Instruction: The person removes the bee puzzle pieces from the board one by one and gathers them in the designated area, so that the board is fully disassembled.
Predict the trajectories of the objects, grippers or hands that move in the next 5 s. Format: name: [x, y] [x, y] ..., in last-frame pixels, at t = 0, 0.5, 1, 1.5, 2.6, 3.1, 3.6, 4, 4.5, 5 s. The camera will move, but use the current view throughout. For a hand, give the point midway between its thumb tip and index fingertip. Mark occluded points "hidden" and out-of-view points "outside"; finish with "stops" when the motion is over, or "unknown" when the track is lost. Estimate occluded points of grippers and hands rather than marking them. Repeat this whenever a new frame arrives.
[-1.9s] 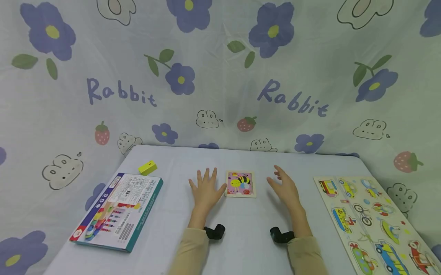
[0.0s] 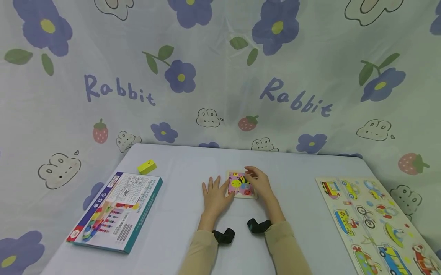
right hand: [242, 172] [234, 173] [229, 177] stops

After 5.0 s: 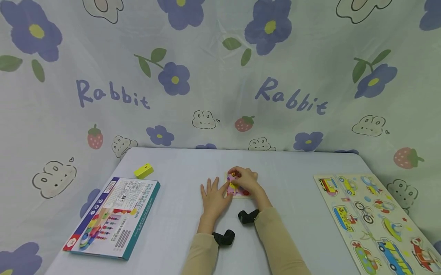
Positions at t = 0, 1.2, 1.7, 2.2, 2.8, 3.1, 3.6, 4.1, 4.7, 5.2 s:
pink puzzle piece with orange marking: [234, 174] [254, 169] [261, 172] stops
right hand: [226, 178] [252, 168] [261, 170] [261, 172] [262, 173] [263, 173] [263, 173] [260, 170] [244, 171] [235, 176]

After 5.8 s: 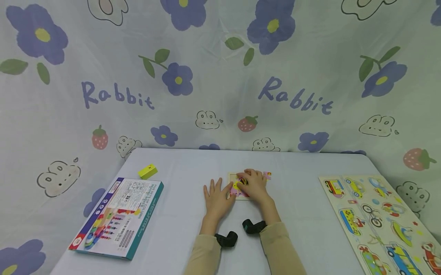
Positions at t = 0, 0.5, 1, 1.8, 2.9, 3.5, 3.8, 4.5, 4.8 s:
pink puzzle piece with bee stripes: [243, 178] [242, 178] [243, 179] [243, 179] [252, 169] [272, 169] [276, 172] stops
right hand: [234, 180] [233, 181] [235, 179] [237, 177] [252, 169] [273, 169] [278, 171] stops

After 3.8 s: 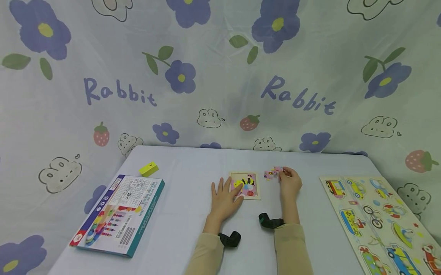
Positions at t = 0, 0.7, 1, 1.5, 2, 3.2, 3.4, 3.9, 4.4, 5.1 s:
right hand: [279, 171] [280, 173] [280, 173] [279, 172] [267, 169] [247, 177] stops

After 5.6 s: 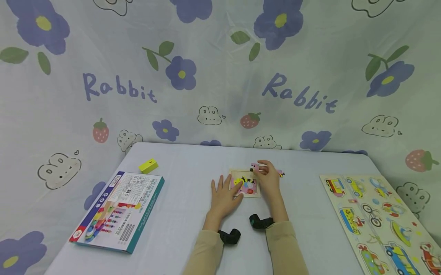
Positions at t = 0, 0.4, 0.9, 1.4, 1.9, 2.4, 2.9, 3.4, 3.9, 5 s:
pink puzzle piece with bee tail: [255, 167] [259, 166] [275, 165] [290, 169] [290, 173] stops
right hand: [253, 167] [258, 165] [276, 165] [292, 168] [292, 173] [293, 174] [287, 169] [269, 165] [253, 165] [235, 178]

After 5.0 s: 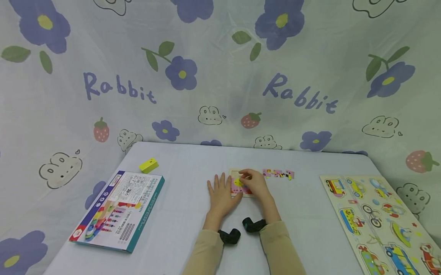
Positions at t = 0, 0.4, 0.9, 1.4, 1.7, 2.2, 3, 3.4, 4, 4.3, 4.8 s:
puzzle piece with yellow bee face: [237, 182] [238, 181] [238, 181] [238, 179] [243, 176] [257, 173] [270, 179] [268, 179] [268, 179] [267, 181] hidden
right hand: [236, 178] [232, 184] [232, 183] [234, 180] [239, 176] [255, 172] [268, 176] [268, 179] [267, 177] [263, 174] [251, 173]

